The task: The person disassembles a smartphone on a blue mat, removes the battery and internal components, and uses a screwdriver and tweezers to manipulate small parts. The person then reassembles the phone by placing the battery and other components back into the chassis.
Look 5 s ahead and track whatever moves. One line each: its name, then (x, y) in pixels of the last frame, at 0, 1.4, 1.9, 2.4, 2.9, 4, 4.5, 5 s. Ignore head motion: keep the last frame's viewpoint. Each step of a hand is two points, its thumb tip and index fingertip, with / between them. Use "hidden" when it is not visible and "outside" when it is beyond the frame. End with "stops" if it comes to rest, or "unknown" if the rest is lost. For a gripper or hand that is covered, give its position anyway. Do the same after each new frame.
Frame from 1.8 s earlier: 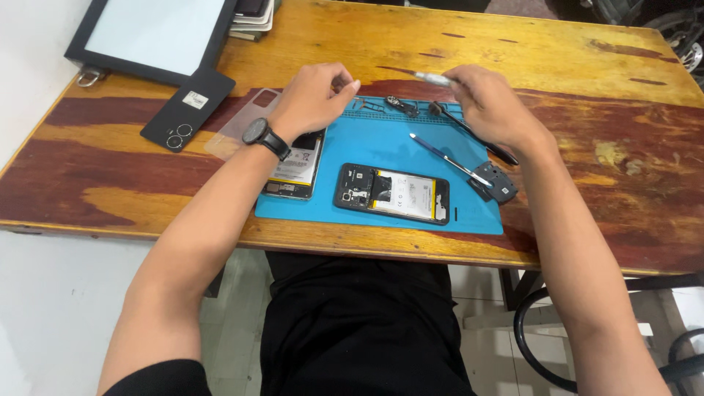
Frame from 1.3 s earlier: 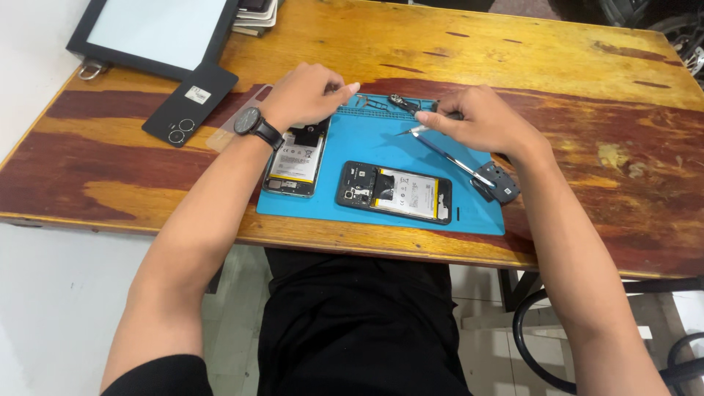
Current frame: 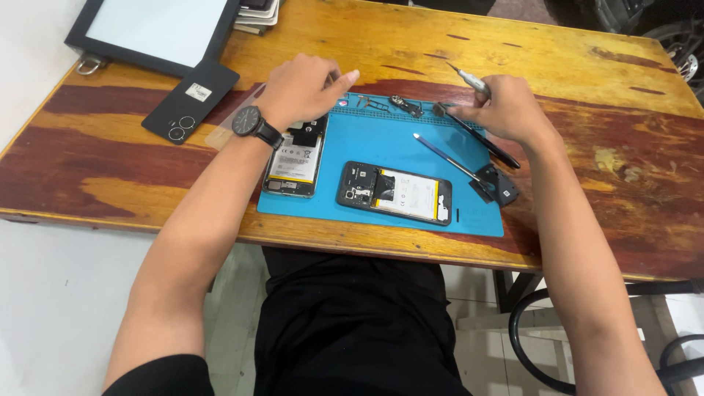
silver precision screwdriver: (473, 81) (431, 89) (436, 91) (435, 92) (418, 122) stops
small black phone speaker module: (406, 106) (408, 101) (393, 120) (392, 120) (384, 116) (381, 119) (374, 106) (376, 109)
black-handled brush: (480, 136) (507, 138) (507, 138) (507, 138) hidden hidden hidden hidden
left hand: (354, 77)/(335, 90) (380, 89)/(373, 93) (401, 107)/(394, 119) (397, 116)/(393, 122) (386, 112)/(378, 116) (382, 110)/(373, 113) (375, 99)/(366, 103) (377, 102)/(370, 106)
right hand: (457, 114)/(485, 114) (420, 116)/(430, 107) (413, 117)/(438, 111) (407, 112)/(440, 115) (411, 128)/(420, 127) (410, 138)/(410, 131) (412, 139)/(414, 132) (414, 135)/(415, 126)

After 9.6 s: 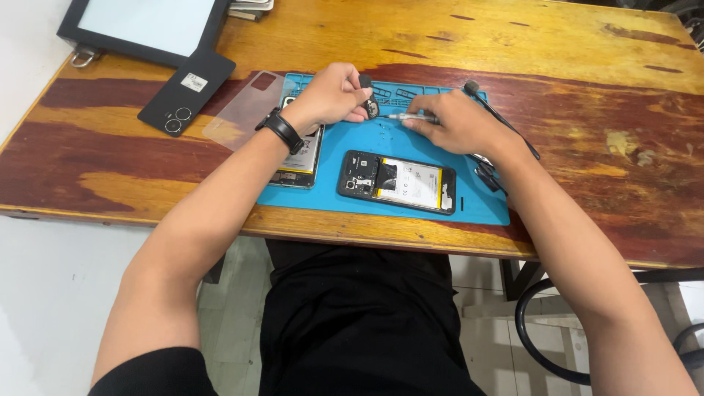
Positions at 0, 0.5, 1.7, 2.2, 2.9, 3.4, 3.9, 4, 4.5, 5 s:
silver precision screwdriver: (415, 117) (416, 117) (416, 120) (414, 120) (416, 106) (411, 104) (402, 117) (407, 114) (417, 124) (440, 117)
small black phone speaker module: (368, 98) (371, 99) (374, 103) (374, 103) (387, 94) (384, 90) (386, 96) (384, 95) (381, 97) (377, 96)
left hand: (369, 90)/(360, 92) (372, 91)/(362, 93) (377, 96)/(366, 97) (377, 95)/(365, 97) (387, 87)/(378, 95) (386, 84)/(376, 93) (386, 91)/(374, 97) (384, 91)/(373, 96) (382, 88)/(370, 93) (378, 89)/(368, 91)
right hand: (406, 124)/(410, 118) (404, 125)/(408, 120) (410, 131)/(408, 120) (407, 131)/(407, 119) (407, 117)/(409, 107) (412, 115)/(409, 102) (404, 130)/(403, 114) (413, 128)/(412, 111) (422, 138)/(413, 129) (443, 122)/(448, 100)

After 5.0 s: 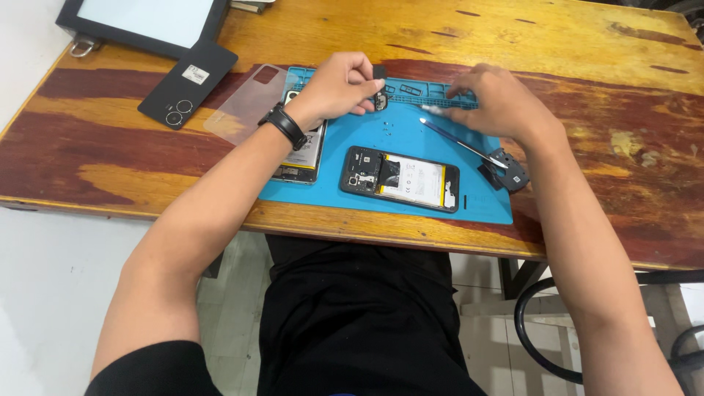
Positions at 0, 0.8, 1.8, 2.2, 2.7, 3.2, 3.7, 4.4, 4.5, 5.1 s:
blue-handled metal pry tool: (462, 143) (462, 143) (421, 108) (419, 112) (420, 109) (416, 112) (413, 109) stops
right hand: (447, 116)/(451, 93) (455, 118)/(454, 99) (416, 114)/(410, 107) (413, 117)/(407, 112) (416, 117)/(410, 109) (411, 120)/(406, 109) (412, 115)/(403, 108) (411, 114)/(404, 110) (412, 114)/(406, 111) (405, 112)/(399, 107)

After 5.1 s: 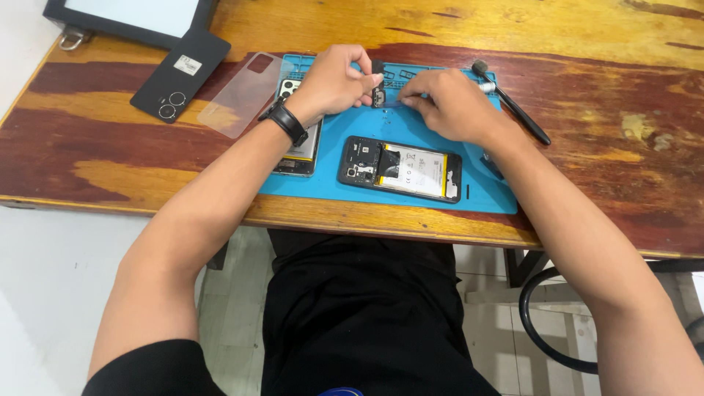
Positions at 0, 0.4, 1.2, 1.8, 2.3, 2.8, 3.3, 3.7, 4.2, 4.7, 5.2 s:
small black phone speaker module: (378, 86) (379, 86) (377, 82) (372, 68) (376, 79) stops
blue-handled metal pry tool: (407, 101) (424, 87) (432, 61) (432, 61) (434, 62) (428, 61) (421, 64) (412, 74) (412, 76) (428, 60) (423, 66)
left hand: (382, 77)/(370, 79) (380, 78)/(368, 81) (377, 73)/(368, 76) (370, 62)/(361, 64) (376, 71)/(365, 71) (375, 69)/(364, 70) (372, 68)/(359, 70) (373, 70)/(362, 69) (375, 71)/(364, 69) stops
right hand: (407, 103)/(401, 98) (410, 95)/(409, 88) (433, 53)/(430, 58) (440, 50)/(432, 56) (443, 49)/(434, 59) (434, 54)/(426, 58) (423, 59)/(418, 60) (411, 67)/(410, 65) (411, 72)/(409, 74) (435, 54)/(426, 56) (434, 56)/(425, 63)

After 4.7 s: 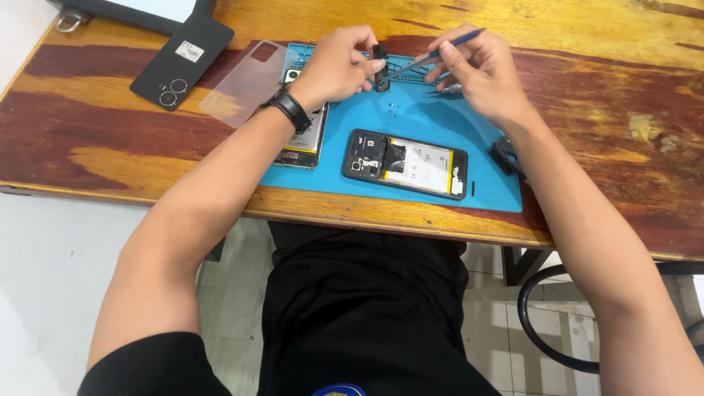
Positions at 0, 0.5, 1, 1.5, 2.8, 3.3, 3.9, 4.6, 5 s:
left hand: (381, 64)/(372, 60) (383, 64)/(375, 61) (381, 63)/(375, 59) (376, 62)/(366, 58) (368, 58)/(358, 44) (368, 54)/(357, 37) (373, 55)/(364, 40) (378, 62)/(377, 45) (383, 66)/(383, 52)

